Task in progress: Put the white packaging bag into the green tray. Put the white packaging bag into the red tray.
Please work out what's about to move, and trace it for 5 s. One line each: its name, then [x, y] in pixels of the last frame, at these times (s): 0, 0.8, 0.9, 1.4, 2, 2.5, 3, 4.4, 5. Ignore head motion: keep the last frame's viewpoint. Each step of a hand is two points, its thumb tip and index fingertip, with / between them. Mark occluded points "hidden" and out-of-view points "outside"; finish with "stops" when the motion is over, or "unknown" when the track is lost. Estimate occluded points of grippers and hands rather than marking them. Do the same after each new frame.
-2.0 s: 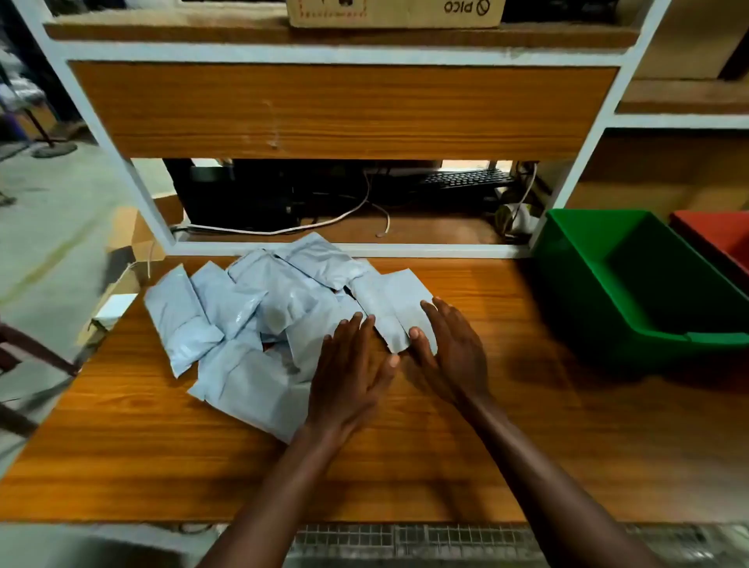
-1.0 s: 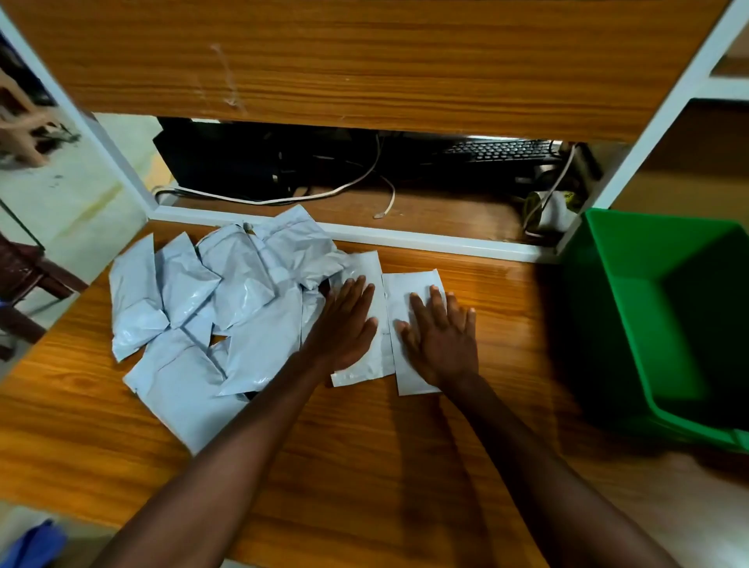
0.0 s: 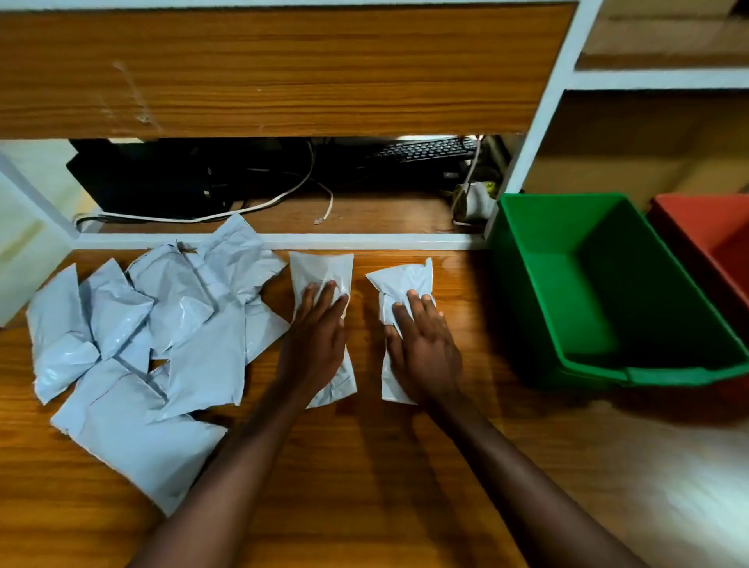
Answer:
white packaging bag: [405, 331] [639, 280] [618, 283] [572, 285] [583, 291] [589, 290] stops
white packaging bag: [322, 328] [508, 295] [538, 292] [522, 266] [559, 253] [628, 251] [561, 283] [555, 292] [555, 292]
left hand: [340, 318]/[343, 296] [525, 284]/[523, 242] [550, 278]/[543, 240] [534, 256]/[523, 222] [566, 243]/[560, 214] [630, 243]/[621, 214] [574, 283]/[555, 261] outside/[397, 565] [95, 513]/[78, 456]
right hand: [391, 329]/[396, 311] [631, 276]/[623, 257] [610, 279]/[603, 265] [557, 280]/[560, 265] [570, 272]/[574, 264] outside/[732, 257] outside outside/[490, 501] [160, 463]/[187, 406]

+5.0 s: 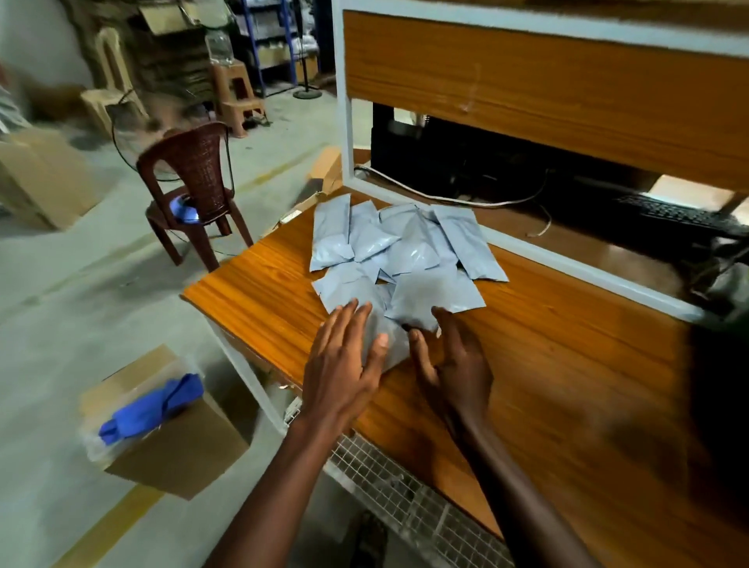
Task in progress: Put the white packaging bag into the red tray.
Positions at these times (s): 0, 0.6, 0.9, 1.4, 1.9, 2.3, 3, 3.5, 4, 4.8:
white packaging bag: [431, 294] [429, 286] [427, 295] [434, 299] [523, 366] outside outside outside outside outside
white packaging bag: [360, 310] [364, 325] [352, 329] [357, 319] [426, 346] outside outside outside outside outside
left hand: [382, 336]/[367, 302] [375, 298]/[366, 268] [383, 304]/[376, 275] [366, 311]/[374, 287] [441, 347]/[460, 309] outside outside outside outside outside
right hand: [416, 332]/[434, 310] [409, 293]/[428, 272] [400, 288]/[423, 266] [417, 289]/[429, 286] [504, 361]/[526, 345] outside outside outside outside outside

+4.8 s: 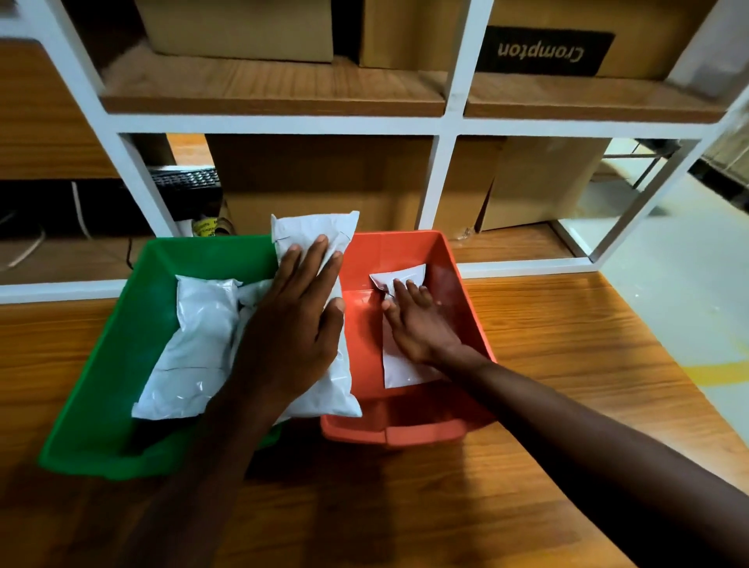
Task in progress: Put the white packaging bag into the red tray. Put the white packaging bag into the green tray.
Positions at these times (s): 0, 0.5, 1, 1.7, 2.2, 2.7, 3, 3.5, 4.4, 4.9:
white packaging bag: [316, 316] [390, 316] [371, 336] stops
left hand: [336, 300]/[338, 252] [411, 301]/[406, 263] [387, 326]/[382, 296] [418, 461]/[384, 398] outside outside outside outside outside outside
right hand: [388, 302]/[400, 280] [503, 320]/[496, 266] [580, 355]/[568, 294] [483, 442]/[474, 389] outside outside outside outside outside outside

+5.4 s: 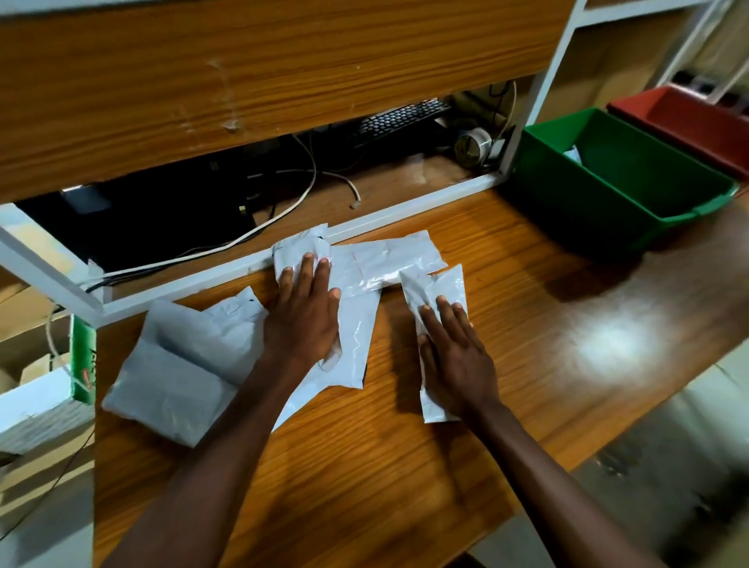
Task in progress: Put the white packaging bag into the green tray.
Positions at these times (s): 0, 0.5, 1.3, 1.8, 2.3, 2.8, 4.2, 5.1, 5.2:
white packaging bag: [440, 342] [568, 354] outside [737, 156] [614, 167] [591, 185] [603, 177] stops
white packaging bag: [305, 295] [462, 317] outside [703, 144] [648, 137] [637, 147] [577, 192] [600, 178] [600, 178]
left hand: [340, 294]/[324, 256] [491, 311]/[478, 267] outside [726, 123]/[685, 102] [672, 114]/[629, 101] [656, 134]/[622, 122] [592, 185]/[566, 170] outside/[717, 184] outside/[723, 232]
right hand: [423, 338]/[425, 309] [564, 340]/[566, 306] outside outside/[726, 120] [611, 156]/[593, 147] [582, 184]/[573, 167] outside outside outside

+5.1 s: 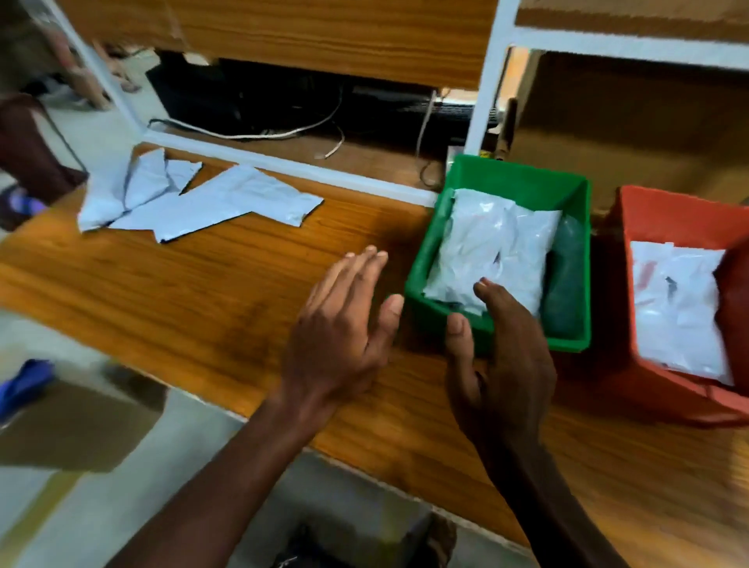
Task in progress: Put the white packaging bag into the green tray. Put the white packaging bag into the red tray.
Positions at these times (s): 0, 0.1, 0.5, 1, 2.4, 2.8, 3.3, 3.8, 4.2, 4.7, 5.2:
white packaging bag: [146, 178] [146, 178] [146, 178] [146, 178] [146, 175] [126, 179] [144, 344] outside outside outside outside
white packaging bag: [105, 191] [105, 191] [105, 191] [105, 191] [81, 189] [61, 172] [82, 283] [146, 465] [382, 556] outside outside
left hand: [393, 295]/[382, 255] [310, 325]/[306, 285] [28, 407]/[32, 371] outside [100, 182]/[103, 161] [78, 168]/[90, 145] [88, 287]/[117, 256] [141, 494]/[186, 469] outside outside outside
right hand: [465, 315]/[480, 290] [385, 331]/[403, 304] [83, 363]/[128, 334] [47, 260]/[80, 245] [129, 187]/[144, 180] [101, 170]/[126, 161] [101, 326]/[140, 317] outside outside outside outside

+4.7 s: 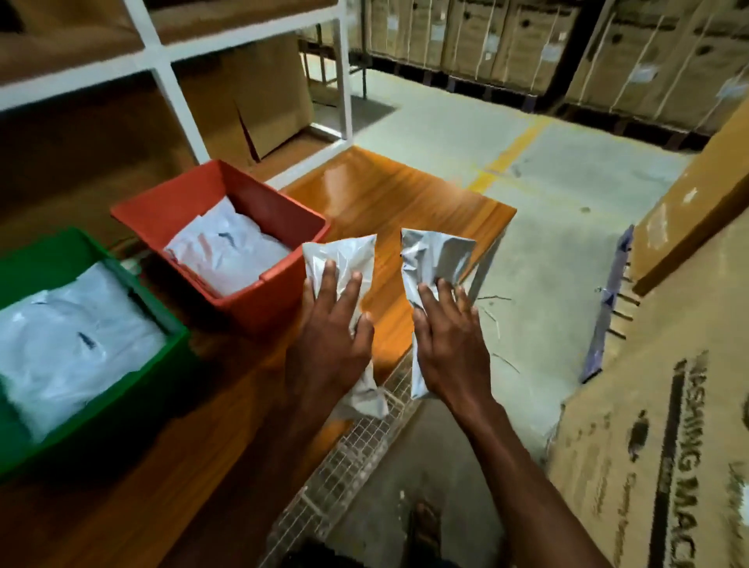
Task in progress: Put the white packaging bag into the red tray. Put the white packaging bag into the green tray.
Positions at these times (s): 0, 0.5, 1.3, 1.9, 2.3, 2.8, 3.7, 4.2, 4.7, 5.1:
white packaging bag: [433, 308] [285, 192] [244, 240] [239, 223] [247, 218] [247, 218] [247, 218] hidden hidden hidden
white packaging bag: [345, 324] [220, 210] [152, 208] [174, 196] [213, 221] [219, 247] [236, 210] hidden hidden hidden
left hand: [368, 314]/[355, 275] [231, 198]/[205, 167] [162, 201]/[124, 178] [181, 188]/[148, 167] [221, 209]/[194, 194] [230, 230]/[202, 214] [229, 325]/[193, 329] outside unknown
right hand: [420, 311]/[420, 286] [273, 188]/[264, 173] [226, 242]/[223, 226] [217, 196]/[215, 182] [268, 181]/[259, 161] [286, 183]/[281, 159] [271, 289]/[253, 273] outside unknown

